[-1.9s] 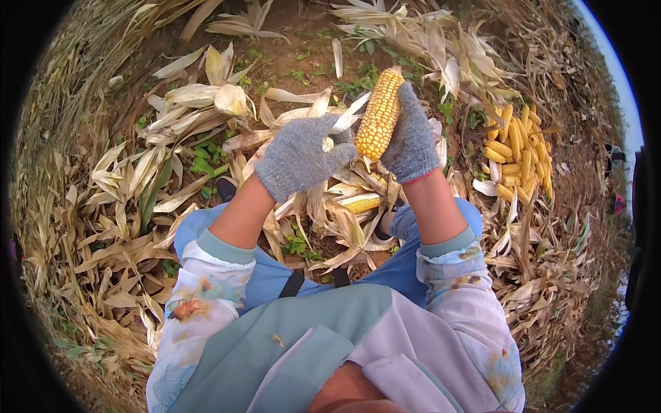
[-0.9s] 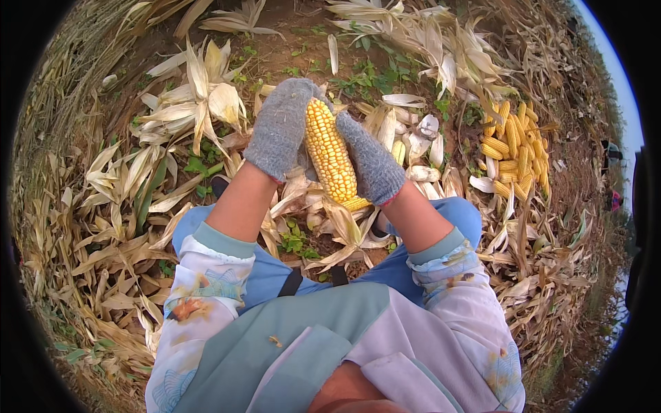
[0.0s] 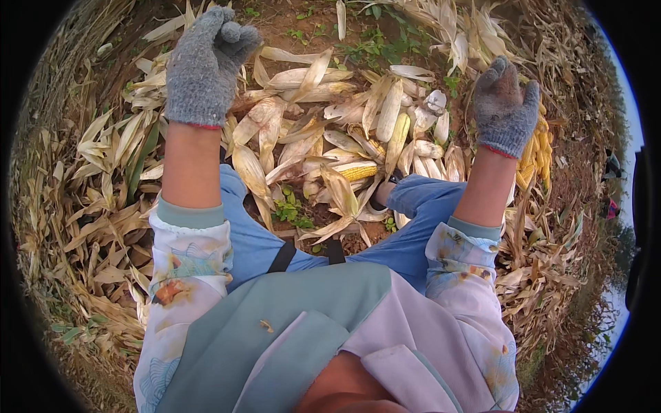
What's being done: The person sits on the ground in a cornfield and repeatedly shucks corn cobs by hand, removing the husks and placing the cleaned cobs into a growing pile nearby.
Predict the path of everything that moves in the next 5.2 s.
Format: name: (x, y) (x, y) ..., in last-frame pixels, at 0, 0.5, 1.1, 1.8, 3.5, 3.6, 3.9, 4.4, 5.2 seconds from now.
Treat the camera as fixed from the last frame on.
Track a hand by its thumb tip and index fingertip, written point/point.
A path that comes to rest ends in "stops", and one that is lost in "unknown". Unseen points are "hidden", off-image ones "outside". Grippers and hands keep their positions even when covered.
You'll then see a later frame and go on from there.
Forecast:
yellow corn cob: (464, 103) (478, 149) stops
yellow corn cob with brown silk: (254, 99) hidden hidden hidden (249, 107) (250, 107) (250, 107) (194, 93) (279, 62)
left hand: (213, 18)/(224, 17) (148, 27)/(156, 39) (103, 64)/(107, 81) (95, 70)/(100, 87) (112, 62)/(116, 77) (113, 62)/(117, 76) (114, 60)/(119, 75) (166, 32)/(176, 23) (272, 16)/(289, 19)
right hand: (533, 88)/(511, 64) (372, 65)/(367, 64) (260, 134)/(258, 122) (283, 157)/(287, 153) (273, 122)/(286, 117) (274, 124)/(286, 118) (277, 123)/(287, 118) (292, 81)/(294, 87) (341, 72)/(354, 45)

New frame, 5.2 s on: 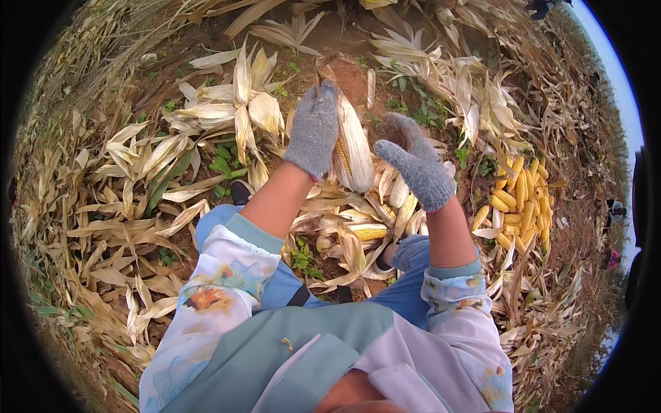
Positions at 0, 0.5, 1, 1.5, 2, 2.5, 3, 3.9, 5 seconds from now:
yellow corn cob with brown silk: (350, 142) (353, 128) (340, 133) (341, 132) (352, 138) (415, 128) (390, 130) (350, 134) (367, 139)
pale dry corn husk: (355, 142) (362, 128) (344, 134) (354, 131) (326, 119) (329, 137) (348, 160) (328, 129) (365, 120)
left hand: (327, 85)/(338, 90) (314, 71)/(328, 75) (299, 83)/(312, 77) (311, 91)/(322, 87) (311, 101)/(322, 97) (273, 78)/(283, 77) (308, 74)/(300, 57) (303, 97)/(323, 97) (347, 102)/(353, 112)
right hand: (376, 146)/(387, 121) (358, 168)/(369, 139) (340, 178)/(367, 134) (350, 177)/(349, 138) (344, 154)/(356, 129) (435, 120)/(416, 114) (381, 135)/(388, 122) (347, 155)/(360, 134) (351, 150)/(365, 133)

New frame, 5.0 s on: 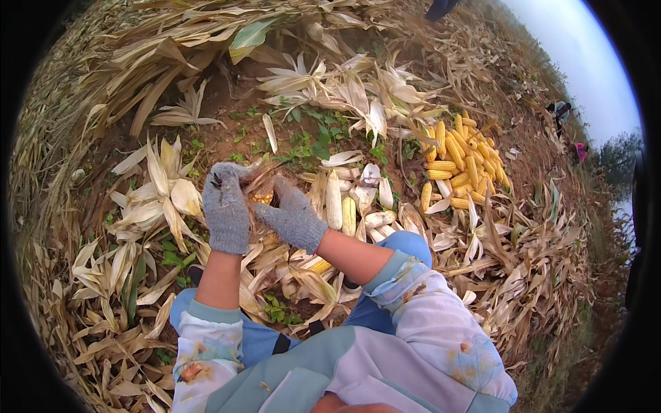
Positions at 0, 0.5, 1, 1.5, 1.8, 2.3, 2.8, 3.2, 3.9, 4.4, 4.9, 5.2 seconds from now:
yellow corn cob with brown silk: (262, 193) (279, 165) (271, 161) (225, 195) (254, 186) (283, 200) (284, 205) (290, 216) (293, 228) (265, 206) (273, 186) (291, 168)
pale dry corn husk: (253, 178) (245, 196) (257, 180) (211, 150) (220, 141) (268, 118) (267, 96) (294, 97) (323, 85) (301, 83) stops
left hand: (229, 171)/(239, 177) (207, 176)/(214, 182) (217, 180)/(236, 179) (225, 185)/(231, 177) (262, 210)/(250, 180) (283, 229)/(277, 186) (289, 234)/(277, 194) (297, 229)/(289, 205) (277, 256)/(314, 216) (250, 205)/(281, 187) (267, 196)/(274, 191) (288, 200)/(289, 199)
right hand: (253, 209)/(262, 187) (300, 149)/(299, 141) (271, 181)/(279, 144) (257, 208)/(247, 189) (250, 195)/(260, 185) (282, 157)/(283, 163) (308, 128)/(301, 140) (324, 128)/(311, 136) (350, 111)/(342, 115) (260, 181)/(258, 170) (272, 162)/(264, 165) (300, 139)/(286, 144)

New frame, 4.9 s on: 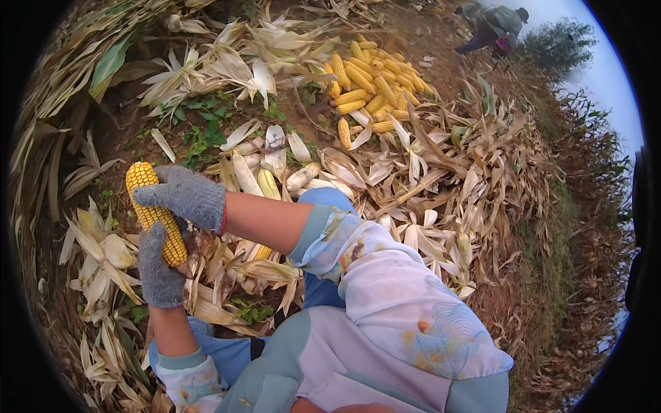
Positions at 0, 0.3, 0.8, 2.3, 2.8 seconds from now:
yellow corn cob with brown silk: (156, 214) (163, 186) (165, 172) (193, 152) hidden
left hand: (155, 226)/(164, 214) (173, 220)/(179, 215) (186, 225)/(178, 219) (218, 263)/(210, 251) (192, 234)/(193, 224)
right hand: (137, 195)/(140, 197) (155, 154)/(151, 163) (157, 174)/(156, 175) (193, 124)/(188, 138) (253, 73)/(239, 76)

